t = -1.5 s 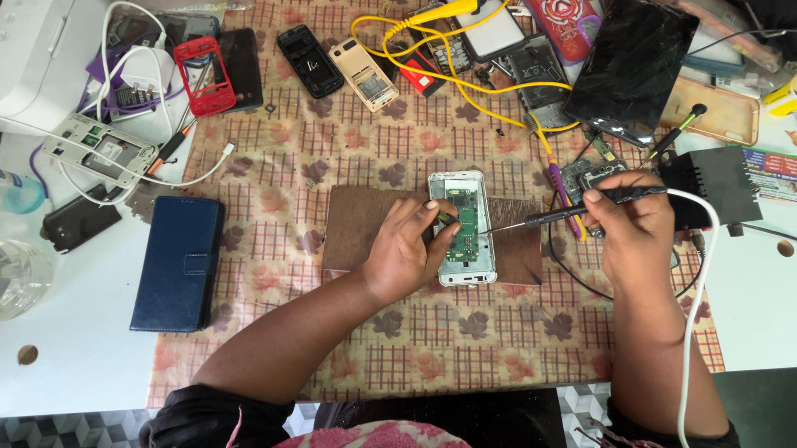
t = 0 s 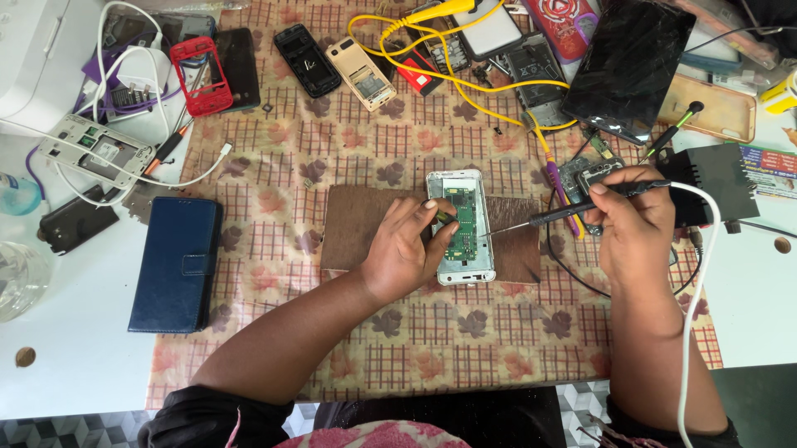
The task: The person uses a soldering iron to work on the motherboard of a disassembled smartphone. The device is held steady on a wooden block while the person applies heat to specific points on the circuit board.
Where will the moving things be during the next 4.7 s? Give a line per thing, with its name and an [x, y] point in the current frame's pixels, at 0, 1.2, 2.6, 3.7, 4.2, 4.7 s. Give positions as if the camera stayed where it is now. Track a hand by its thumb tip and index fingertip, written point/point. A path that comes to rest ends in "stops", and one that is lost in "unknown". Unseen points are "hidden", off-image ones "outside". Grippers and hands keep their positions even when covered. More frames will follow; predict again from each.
black soldering iron with white cord: [575, 208] [571, 209] [571, 215] [575, 221] [572, 228] [576, 229]
right hand: [600, 190]/[612, 180] [590, 191]/[604, 184] [587, 201]/[602, 201] [587, 209]/[600, 202] [580, 219]/[602, 209] [588, 215]/[608, 208]

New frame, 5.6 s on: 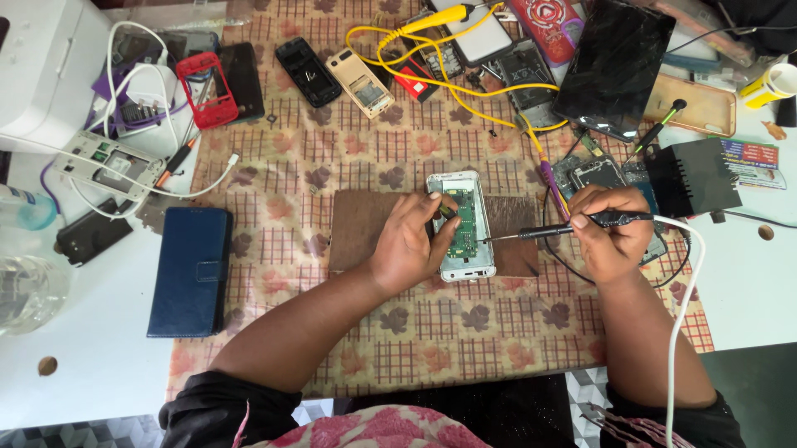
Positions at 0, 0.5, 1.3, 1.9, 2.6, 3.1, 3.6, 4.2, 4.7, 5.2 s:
black soldering iron with white cord: [565, 228] [567, 234] [561, 250] [557, 254] [562, 248] [561, 250] [564, 238] [564, 215] stops
left hand: [455, 220]/[448, 204] [457, 221]/[446, 190] [454, 221]/[445, 189] [454, 221]/[438, 185] [453, 221]/[447, 194] [454, 218]/[441, 184] [454, 219]/[441, 191] [455, 218]/[440, 186] stops
right hand: [573, 216]/[595, 209] [574, 225]/[596, 218] [563, 249]/[581, 240] [557, 256]/[573, 246] [567, 245]/[587, 235] [565, 247]/[583, 238] [571, 231]/[586, 222] [580, 197]/[593, 192] stops

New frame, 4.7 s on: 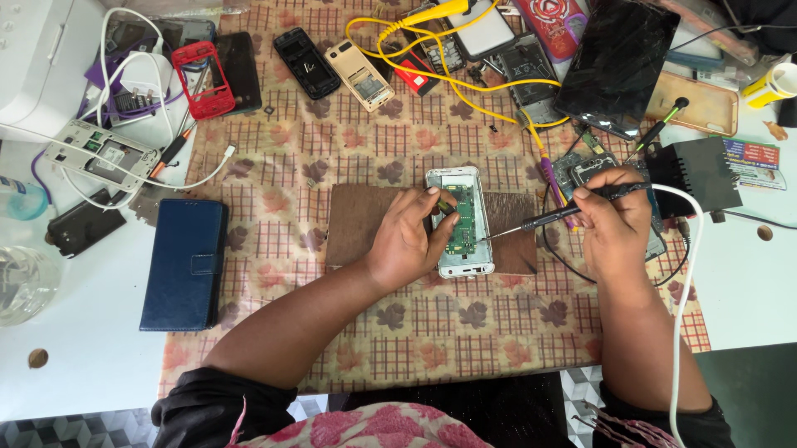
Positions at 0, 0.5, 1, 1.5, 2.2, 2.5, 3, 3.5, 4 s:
black soldering iron with white cord: [564, 212] [563, 213] [564, 218] [560, 218] [556, 240] [551, 256] [554, 249] stops
right hand: [581, 196]/[596, 188] [580, 197]/[596, 188] [581, 204]/[597, 194] [573, 205]/[591, 194] [559, 237]/[578, 228] [551, 256]/[567, 250] [557, 247]/[575, 238] stops

